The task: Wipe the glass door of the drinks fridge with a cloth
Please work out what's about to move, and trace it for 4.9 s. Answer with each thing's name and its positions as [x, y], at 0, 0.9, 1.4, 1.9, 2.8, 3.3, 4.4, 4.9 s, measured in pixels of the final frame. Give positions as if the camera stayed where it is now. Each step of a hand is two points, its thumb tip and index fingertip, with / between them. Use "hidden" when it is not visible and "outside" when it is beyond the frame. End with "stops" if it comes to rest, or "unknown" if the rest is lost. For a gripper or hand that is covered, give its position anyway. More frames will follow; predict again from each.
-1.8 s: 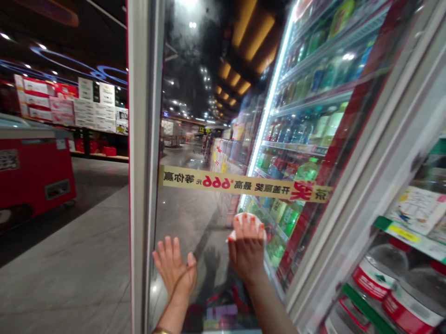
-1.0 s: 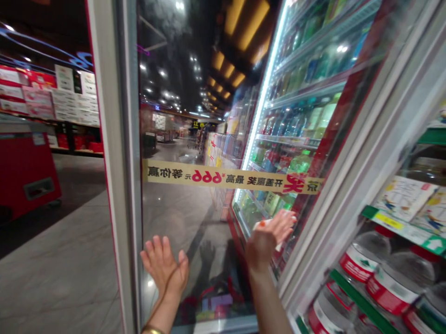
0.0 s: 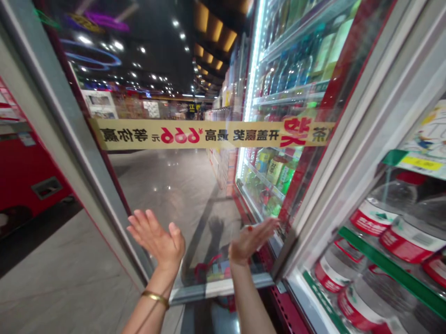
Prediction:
white cloth: hidden hidden hidden [280, 205] [237, 170] [205, 173] [115, 48] outside
left hand: [173, 224]/[145, 212] [173, 224]/[143, 210] [172, 224]/[147, 212] [173, 225]/[153, 216] [177, 229]/[157, 219] [177, 228]/[158, 220] [179, 229]/[155, 218] [165, 164]/[128, 130]
right hand: [234, 231]/[247, 215] [224, 250]/[232, 242] [255, 246]/[275, 240] [268, 201]/[292, 187] [240, 188]/[214, 180] [209, 182]/[174, 174] [130, 99]/[87, 67] [125, 22]/outside

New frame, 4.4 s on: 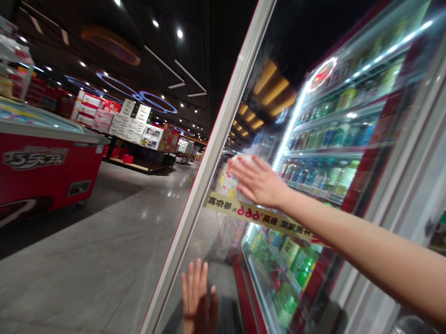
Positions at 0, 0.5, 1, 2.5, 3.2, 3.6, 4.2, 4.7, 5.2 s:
white cloth: [244, 169] [267, 137] [276, 116] [257, 165] [361, 157] [383, 159] [308, 154] [302, 147] [304, 196]
left hand: [209, 287]/[205, 268] [231, 225]/[231, 204] [238, 222]/[236, 201] [237, 211]/[243, 190] [246, 185]/[256, 167] [268, 170]/[280, 145] stops
right hand: [238, 188]/[227, 170] [252, 160]/[247, 136] [257, 139]/[254, 117] [255, 179]/[246, 161] [329, 164]/[345, 146] [358, 158]/[376, 145] [300, 165]/[303, 142] [287, 160]/[285, 139] [300, 212]/[292, 193]

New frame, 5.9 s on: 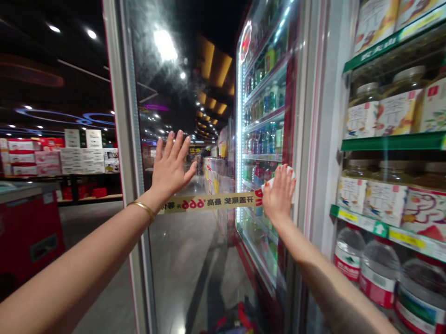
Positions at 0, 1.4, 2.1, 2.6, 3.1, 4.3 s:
white cloth: [282, 180] [275, 201] [280, 134] [230, 148] [171, 164] [203, 175]
left hand: [196, 164]/[190, 137] [197, 163]/[192, 136] [195, 163]/[190, 137] [203, 176]/[197, 151] [161, 172]/[170, 147] [200, 190]/[214, 168]
right hand: [261, 190]/[271, 172] [259, 202]/[272, 185] [264, 138]/[277, 122] [193, 187]/[184, 156] [245, 187]/[243, 168] [245, 186]/[248, 166]

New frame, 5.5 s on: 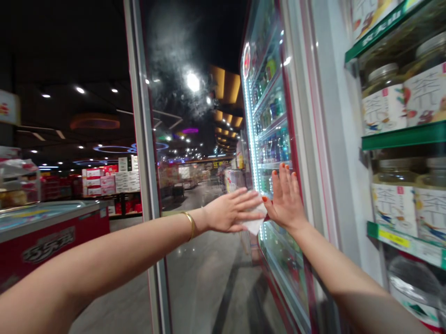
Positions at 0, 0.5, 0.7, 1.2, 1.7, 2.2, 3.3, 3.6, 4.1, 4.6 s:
white cloth: [254, 215] [266, 203] [251, 130] [264, 158] [197, 258] [217, 308] [191, 274] [229, 266] [224, 210] [233, 190]
left hand: [245, 223]/[262, 207] [261, 207]/[274, 198] [265, 157]/[265, 135] [266, 179]/[272, 156] [194, 276]/[203, 245] outside/[226, 299] [205, 283]/[199, 261] [230, 281]/[230, 256] [238, 231]/[225, 206] [150, 222]/[110, 205]
right hand: [262, 195]/[273, 173] [271, 198]/[288, 174] [274, 200]/[292, 176] [270, 195]/[279, 173] [264, 196]/[260, 177] [259, 237]/[257, 218] [261, 240]/[257, 222] [261, 239]/[257, 222] [216, 255]/[214, 225] [212, 211]/[220, 183]

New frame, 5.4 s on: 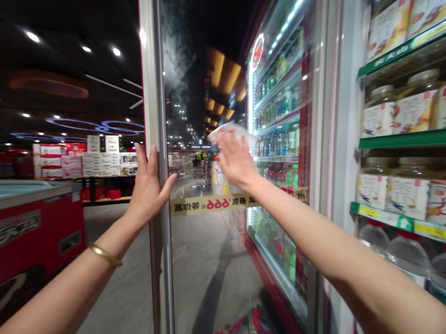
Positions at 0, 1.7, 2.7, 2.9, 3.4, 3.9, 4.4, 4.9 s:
white cloth: [232, 137] hidden hidden hidden hidden hidden outside hidden
red-framed glass fridge door with yellow banner: [240, 173] hidden outside outside stops

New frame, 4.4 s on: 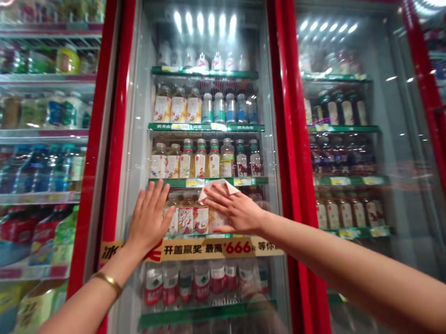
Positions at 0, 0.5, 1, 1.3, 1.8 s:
white cloth: [219, 194] [243, 158] [176, 154] [140, 193] [241, 200]
left hand: [173, 206]/[170, 184] [176, 207]/[171, 185] [155, 224]/[127, 207] [119, 233]/[95, 216] [152, 231]/[147, 208]
right hand: [218, 206]/[213, 175] [223, 183]/[225, 159] [160, 182]/[156, 163] [126, 220]/[119, 199] [215, 222]/[220, 198]

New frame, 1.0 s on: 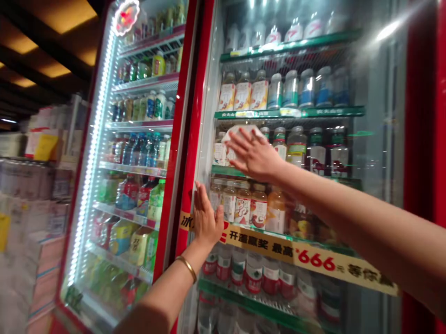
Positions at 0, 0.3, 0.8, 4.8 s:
white cloth: [242, 140] [205, 176] [319, 200] [229, 309]
left hand: [218, 207]/[199, 186] [193, 208]/[177, 190] [216, 212]/[214, 191] [250, 324]/[235, 295]
right hand: [226, 168]/[221, 149] [196, 198]/[190, 179] [280, 219]/[287, 193] unknown

